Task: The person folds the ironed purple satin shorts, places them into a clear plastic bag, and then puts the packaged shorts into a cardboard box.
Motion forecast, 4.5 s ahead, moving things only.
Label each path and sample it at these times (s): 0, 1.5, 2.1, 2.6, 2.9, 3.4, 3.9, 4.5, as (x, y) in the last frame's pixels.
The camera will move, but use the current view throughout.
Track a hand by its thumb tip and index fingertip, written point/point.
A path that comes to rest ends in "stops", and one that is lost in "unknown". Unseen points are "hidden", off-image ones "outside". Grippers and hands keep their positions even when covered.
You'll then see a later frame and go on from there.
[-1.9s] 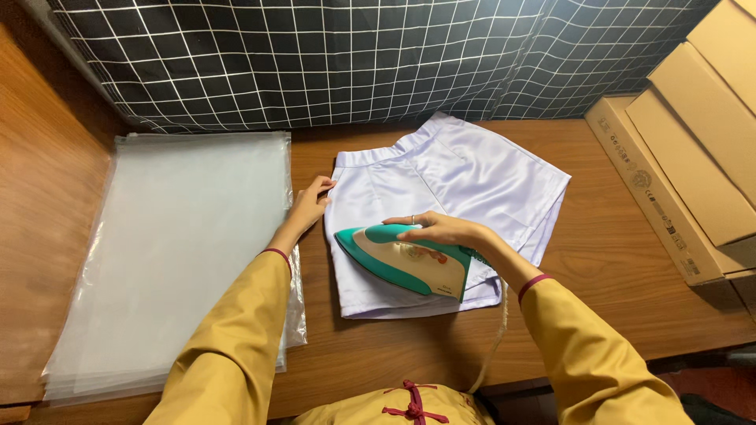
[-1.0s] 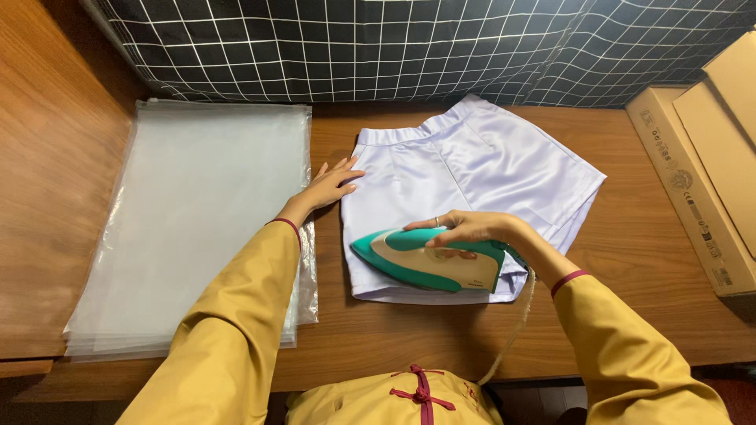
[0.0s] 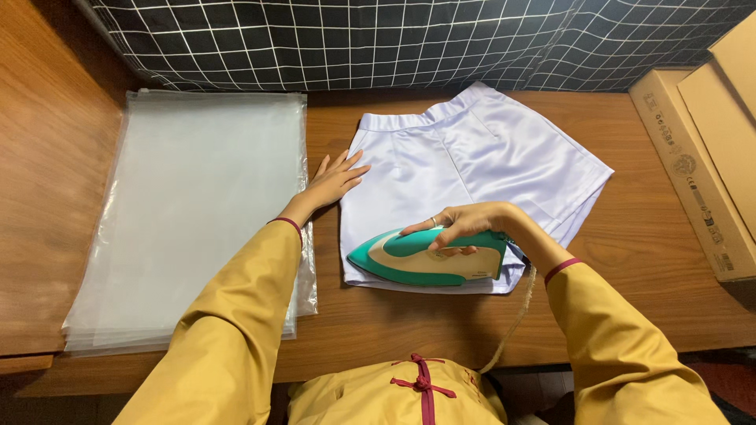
teal and white iron: (430, 257) (419, 220) (457, 227) (427, 213) (430, 198) (457, 236) (421, 204) (410, 175)
light purple satin shorts: (470, 189) (470, 189) (470, 189) (470, 189) (470, 189) (459, 198) (463, 203) (459, 205)
left hand: (359, 179)/(368, 169) (365, 171)/(370, 154) (386, 179)/(371, 157) (377, 185)/(368, 166) (376, 184)/(366, 165) (370, 168)/(369, 154) (354, 158)/(354, 147) (357, 169)/(361, 150)
right hand: (432, 251)/(400, 236) (422, 174)/(428, 162) (460, 186)/(468, 174) (424, 168)/(432, 158) (424, 152)/(431, 143) (458, 190)/(464, 181) (409, 163)/(414, 149) (400, 129)/(408, 121)

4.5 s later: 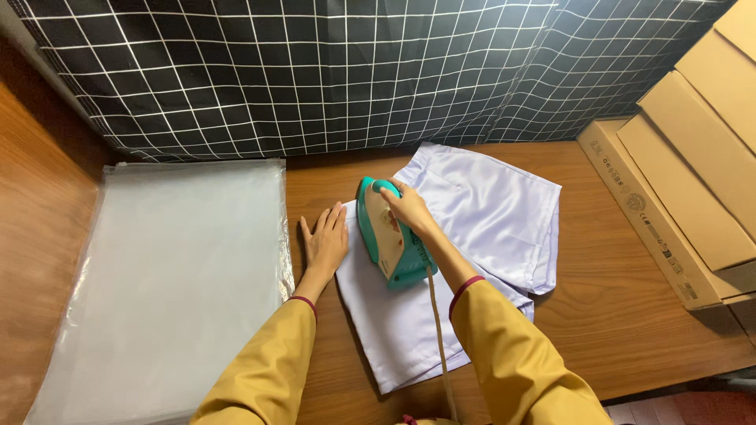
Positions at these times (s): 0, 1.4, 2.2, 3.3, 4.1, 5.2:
teal and white iron: (393, 231) (464, 239) (436, 225) (439, 220) (465, 245) (471, 253)
light purple satin shorts: (443, 257) (433, 273) (435, 290) (435, 290) (435, 288) (449, 264)
left hand: (342, 228)/(344, 210) (354, 216)/(355, 200) (388, 218)/(385, 203) (386, 219)/(391, 207) (412, 222)/(404, 200) (409, 199)/(401, 199)
right hand: (381, 190)/(388, 181) (451, 192)/(461, 183) (419, 183)/(429, 174) (429, 177)/(439, 169) (459, 207)/(468, 194) (471, 209)/(479, 203)

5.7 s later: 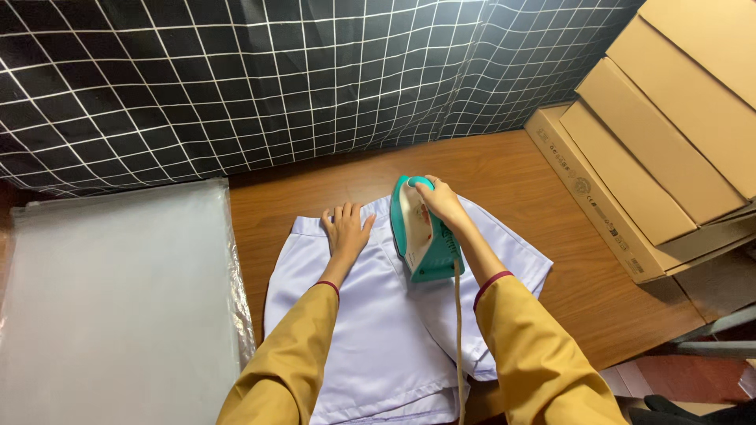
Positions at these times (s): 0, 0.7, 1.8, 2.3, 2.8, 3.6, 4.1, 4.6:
teal and white iron: (425, 229) (419, 271) (461, 270) (435, 263) (484, 265) (461, 289) (501, 286) (443, 293)
light purple satin shorts: (398, 301) (398, 301) (398, 301) (398, 301) (398, 301) (386, 259) (378, 256) (378, 256)
left hand: (372, 217)/(360, 209) (355, 226)/(350, 208) (362, 231)/(359, 211) (362, 222)/(361, 203) (364, 217)/(361, 199) (386, 234)/(375, 211) (386, 230)/(375, 208) (394, 256)/(379, 232)
right hand: (414, 185)/(424, 179) (407, 229)/(412, 215) (461, 233)/(470, 223) (431, 227)/(438, 217) (494, 228)/(503, 222) (454, 255)/(462, 240) (508, 251)/(518, 243) (435, 256)/(442, 238)

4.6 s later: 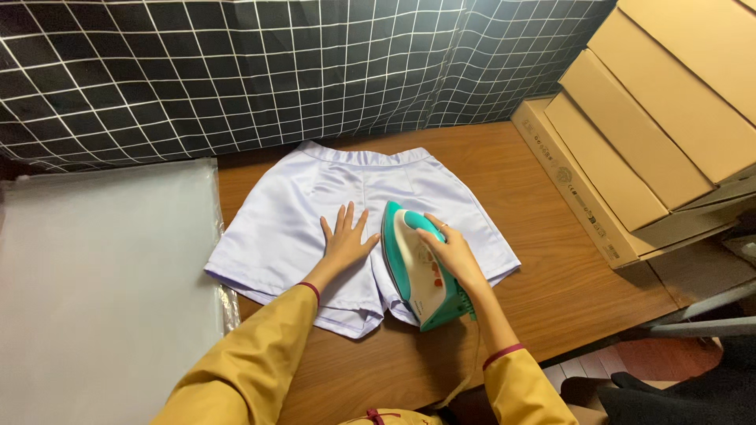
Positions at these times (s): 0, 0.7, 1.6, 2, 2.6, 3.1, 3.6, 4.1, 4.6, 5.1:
teal and white iron: (423, 266) (472, 269) (404, 257) (395, 253) (383, 269) (372, 238) (369, 265) (392, 252) (371, 269) (373, 295)
light purple satin shorts: (364, 234) (364, 234) (404, 214) stops
right hand: (416, 229)/(424, 214) (475, 237)/(483, 226) (404, 219)/(410, 205) (383, 218)/(390, 202) (380, 249)/(364, 232) (362, 206)/(360, 190) (361, 249)/(343, 234) (377, 218)/(369, 203) (361, 253)/(346, 234) (368, 285)/(346, 265)

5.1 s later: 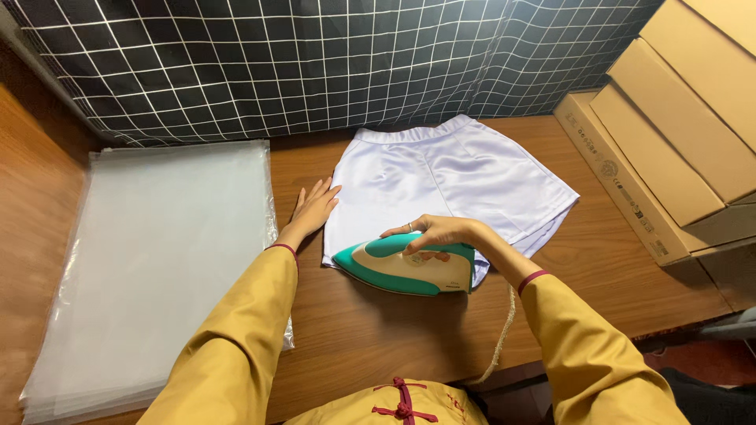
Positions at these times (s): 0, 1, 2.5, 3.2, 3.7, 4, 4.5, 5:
teal and white iron: (408, 264) (406, 259) (408, 208) (410, 199) (418, 225) (411, 216) (408, 204) (414, 220)
left hand: (336, 198)/(340, 187) (331, 198)/(336, 190) (368, 194)/(362, 178) (369, 194)/(362, 178) (365, 186)/(360, 179) (362, 185)/(361, 172) (363, 186)/(360, 172) (360, 195)/(356, 181)
right hand: (403, 253)/(383, 236) (401, 248)/(379, 232) (410, 169)/(419, 164) (409, 162)/(416, 157) (410, 189)/(417, 181) (403, 181)/(409, 173) (406, 164)/(409, 158) (421, 177)/(427, 173)

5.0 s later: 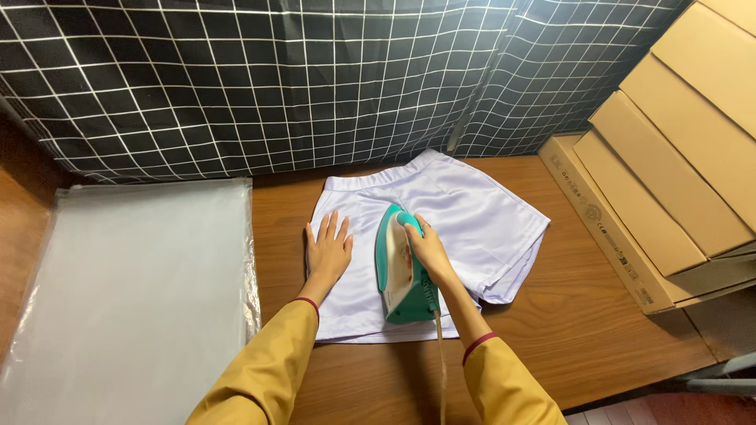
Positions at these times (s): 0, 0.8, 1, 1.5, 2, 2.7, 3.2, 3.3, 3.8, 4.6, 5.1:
teal and white iron: (405, 266) (396, 259) (407, 270) (368, 265) (339, 266) (340, 264) (324, 283) (321, 284) (345, 251) (322, 285) (344, 298)
light purple satin shorts: (422, 244) (422, 244) (422, 244) (422, 244) (422, 244) (422, 244) (422, 244) (422, 244) (437, 267) (434, 274) (434, 274)
left hand: (351, 237)/(347, 221) (352, 241)/(347, 224) (350, 240)/(346, 224) (355, 214)/(358, 233) (352, 229)/(348, 241) (352, 228)/(345, 239) (342, 242)/(332, 252) (337, 242)/(328, 250) (363, 218)/(352, 226) (339, 247)/(327, 256) (363, 261)/(350, 263)
right hand: (413, 222)/(419, 216) (400, 217)/(408, 211) (411, 228)/(419, 221) (369, 231)/(382, 219) (390, 231)/(385, 225) (387, 262)/(391, 243) (388, 264)/(392, 244) (387, 265)/(393, 246) (390, 264)/(400, 247) (390, 264)/(401, 248) (413, 255)/(413, 246)

